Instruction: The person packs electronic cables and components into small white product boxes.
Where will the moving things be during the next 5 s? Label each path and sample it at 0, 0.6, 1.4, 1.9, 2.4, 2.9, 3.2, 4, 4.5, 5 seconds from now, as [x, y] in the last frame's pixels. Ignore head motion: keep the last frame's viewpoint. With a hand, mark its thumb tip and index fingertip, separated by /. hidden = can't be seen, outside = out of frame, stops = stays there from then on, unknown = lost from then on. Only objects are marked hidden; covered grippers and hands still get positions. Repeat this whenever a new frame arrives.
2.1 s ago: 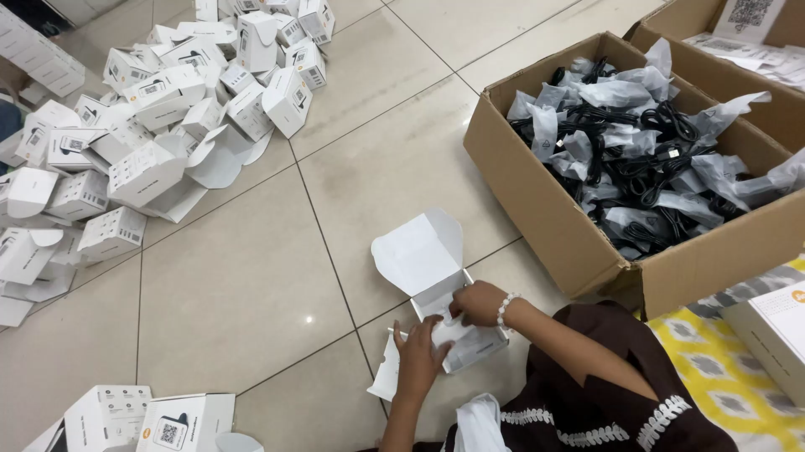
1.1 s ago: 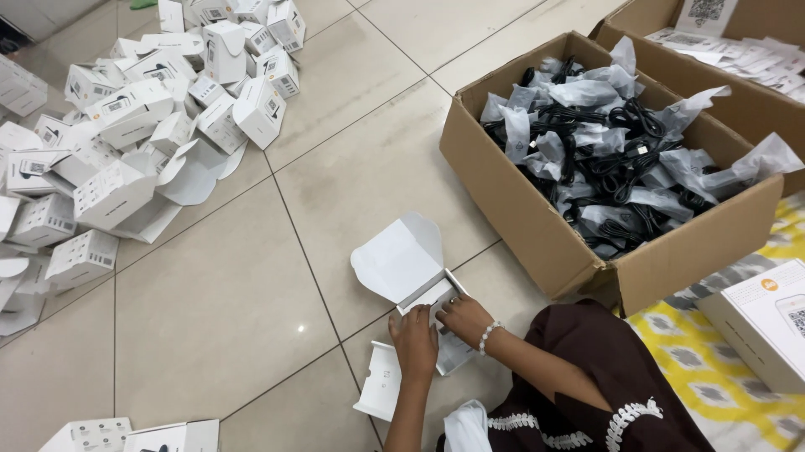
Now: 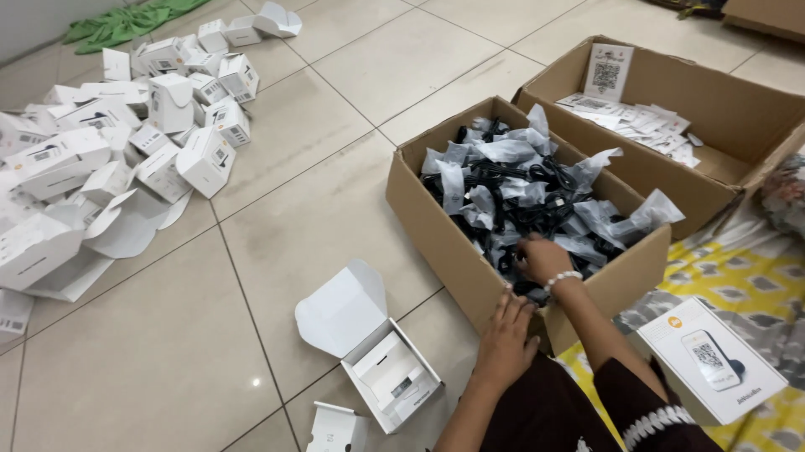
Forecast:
white product box: [390, 374] [381, 371] [387, 371] [387, 371] [387, 371] [387, 371] [387, 371] [404, 387] [397, 388] [396, 387]
coiled black cable: [518, 260] [391, 364] [399, 373] [399, 373] [399, 373] [399, 373] [399, 373] [415, 391] [395, 383] [385, 388]
plastic-wrapped power adapter: hidden hidden hidden [451, 322] [386, 420] [420, 446] [408, 443] [438, 368] [418, 371] [394, 384]
left hand: [536, 343]/[531, 308] [385, 381]/[387, 374] [538, 328]/[532, 311] [464, 343]/[436, 312] [380, 439]/[389, 395] outside/[420, 434] outside/[406, 419] [388, 388]/[387, 382] [387, 409]/[378, 395] [382, 404]/[384, 405]
right hand: [521, 265]/[523, 254] [398, 369]/[400, 368] [569, 243]/[569, 244] [470, 319]/[457, 316] [407, 417]/[376, 405] [423, 405]/[418, 413] [405, 418]/[396, 426] [436, 388]/[440, 351] [419, 388]/[417, 353] [407, 396]/[391, 372]

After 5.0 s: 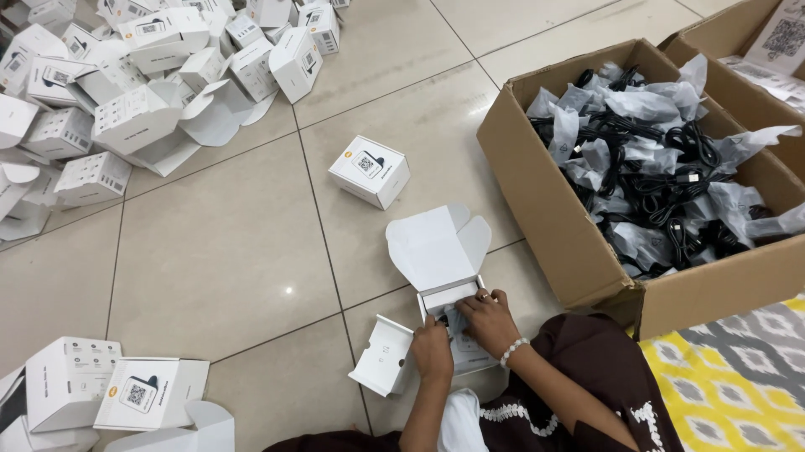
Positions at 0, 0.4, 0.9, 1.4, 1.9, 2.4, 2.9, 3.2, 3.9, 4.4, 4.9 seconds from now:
white cardboard insert: [384, 355] [384, 355] [389, 347] [452, 321] [458, 316] [449, 307] [454, 334] [454, 334] hidden hidden hidden
left hand: [438, 336]/[440, 337] [439, 332]/[434, 318] [393, 389]/[347, 346] [426, 359]/[412, 289] [438, 350]/[425, 290] [446, 341]/[414, 273] [408, 271]/[398, 274] [423, 321]/[418, 310] [432, 347]/[430, 339] [441, 362]/[412, 327] [450, 409]/[434, 346]
right hand: [468, 335]/[457, 310] [460, 317]/[455, 307] [464, 333]/[451, 302] [499, 335]/[467, 258] [502, 335]/[479, 277] [476, 332]/[466, 266] [469, 242]/[491, 243] [476, 313]/[478, 285] [489, 342]/[483, 332] [492, 351]/[493, 301] [505, 401]/[474, 334]

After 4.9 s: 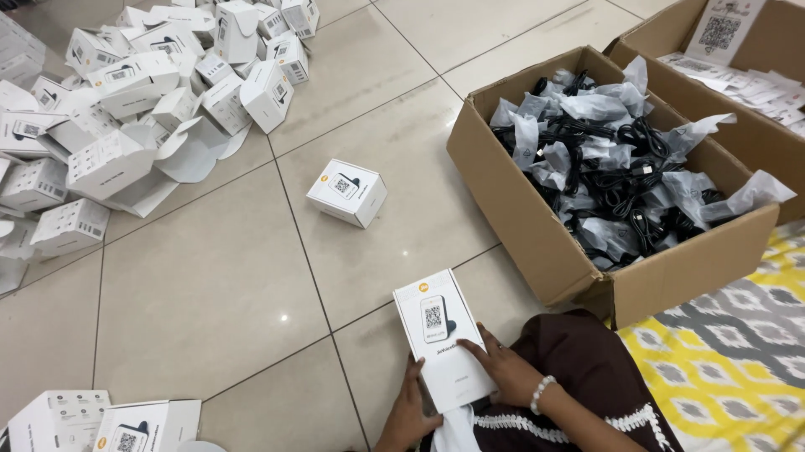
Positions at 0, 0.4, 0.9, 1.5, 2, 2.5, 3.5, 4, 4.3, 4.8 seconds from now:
white product box: [440, 336] [429, 343] [432, 345] [434, 341] [429, 321] [709, 343] [727, 339] stops
white product box: [347, 193] [347, 193] [347, 193] [347, 193] [347, 193] [347, 193] [347, 188] [357, 217] [435, 342] [431, 333]
left hand: [444, 418]/[422, 356] [412, 351]/[386, 331] [401, 353]/[384, 334] [429, 355]/[387, 332] [365, 361]/[355, 329] [693, 399]/[646, 341] [382, 222]/[367, 202] [384, 262]/[360, 229] [400, 380]/[382, 382] [393, 348]/[393, 344]
right hand: [496, 403]/[460, 340] [450, 343]/[441, 290] [469, 322]/[462, 297] [462, 357]/[460, 327] [515, 312]/[475, 279] [783, 342]/[779, 314] [465, 329]/[458, 318] [461, 328]/[457, 320] [468, 305]/[475, 290] [452, 308]/[469, 312]

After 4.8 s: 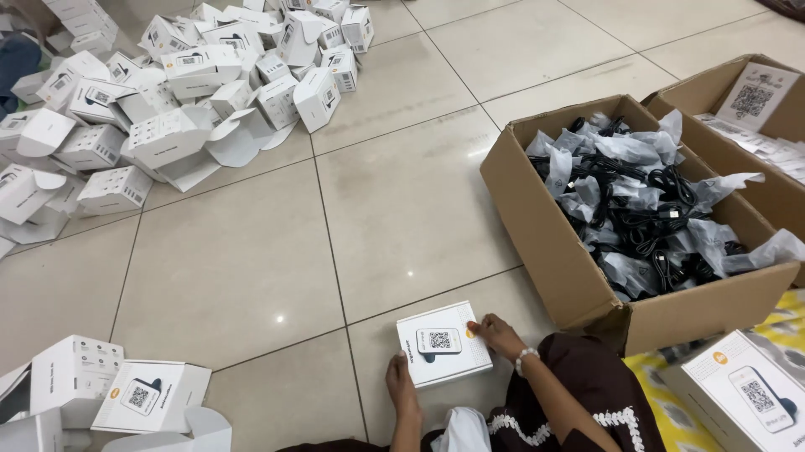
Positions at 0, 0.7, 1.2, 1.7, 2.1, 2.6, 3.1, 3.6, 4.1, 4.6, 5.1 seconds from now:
white product box: [443, 344] [435, 331] [442, 328] [451, 329] [463, 321] [462, 319] [459, 324] [443, 331] [449, 340] [446, 333] [444, 340]
left hand: [405, 352]/[404, 350] [399, 343]/[389, 340] [425, 371]/[413, 368] [412, 365]/[418, 363] [418, 362]/[429, 348] [438, 380]/[442, 351] [441, 379]/[444, 357] [450, 382]/[450, 374] [461, 376]/[438, 329] [467, 375]/[443, 341] [449, 368]/[436, 308]
right hand: [467, 323]/[482, 330] [467, 341]/[474, 337] [476, 323]/[473, 306] [482, 372]/[476, 311] [470, 360]/[461, 334] [467, 354]/[462, 334] [474, 336]/[473, 317] [455, 277]/[460, 273] [463, 306]/[463, 296] [475, 274]/[479, 266] [469, 333]/[471, 293]

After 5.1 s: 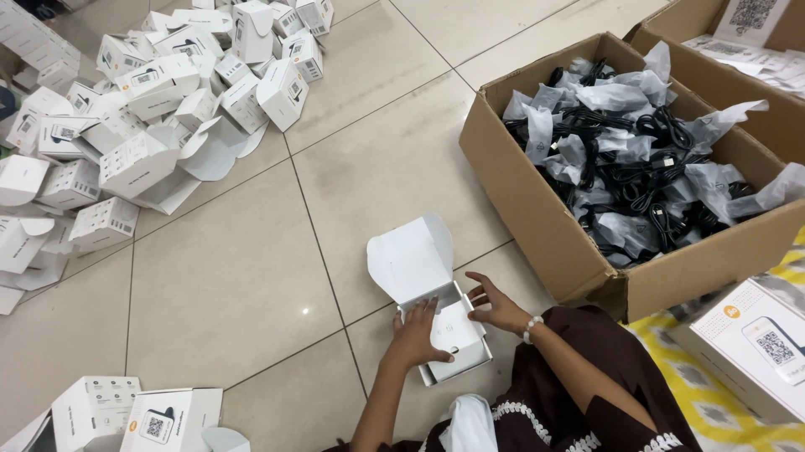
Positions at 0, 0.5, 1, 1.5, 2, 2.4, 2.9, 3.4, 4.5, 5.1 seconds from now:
white cardboard insert: [453, 330] [416, 336] [347, 369] [357, 370] stops
coiled black cable: hidden hidden hidden hidden [644, 185] [658, 191] [436, 326] [441, 330] stops
plastic-wrapped power adapter: hidden hidden hidden hidden hidden hidden hidden hidden [509, 337] [446, 364]
small white inner carton: hidden [453, 336] [424, 342] [434, 307] stops
left hand: [452, 358]/[431, 297] [396, 337]/[393, 327] [328, 357]/[325, 354] [441, 323]/[434, 300] [541, 337]/[547, 328] [496, 338]/[498, 325] [422, 337]/[423, 324] [558, 315]/[559, 281] [488, 318]/[505, 320] [458, 378]/[448, 357]
right hand: [468, 318]/[466, 276] [496, 287]/[494, 271] [453, 348]/[437, 332] [452, 336]/[449, 336] [633, 211]/[619, 202] [662, 189]/[662, 181] [453, 321]/[452, 320] [570, 235]/[570, 226] [549, 330]/[514, 324] [465, 375]/[452, 338]

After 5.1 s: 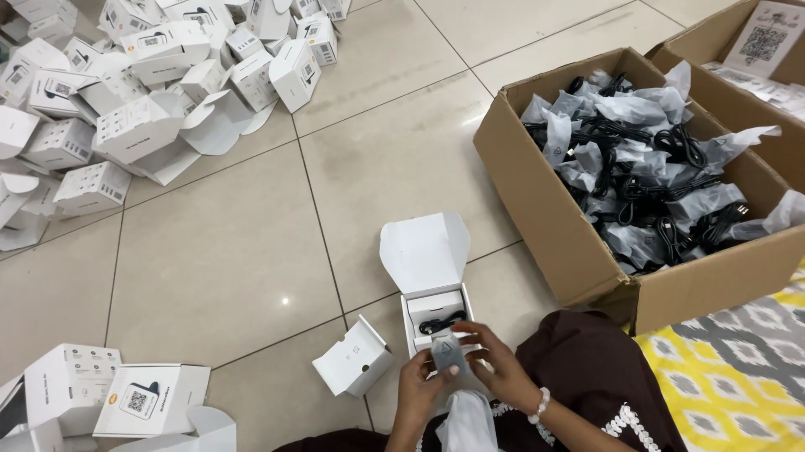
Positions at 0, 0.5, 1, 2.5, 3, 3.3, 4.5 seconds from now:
white product box: [438, 324] [440, 328] [433, 328] [446, 332] stops
white cardboard insert: [353, 358] [353, 358] [353, 358] [440, 323] stops
plastic-wrapped power adapter: [448, 355] [443, 332] [433, 324] hidden hidden hidden hidden
left hand: [459, 370]/[449, 349] [432, 355]/[420, 316] [422, 335]/[417, 329] [424, 347]/[402, 295] [425, 357]/[408, 299] stops
right hand: [467, 366]/[458, 330] [453, 347]/[445, 317] [448, 331]/[436, 309] [481, 334]/[462, 278] [483, 339]/[464, 284] stops

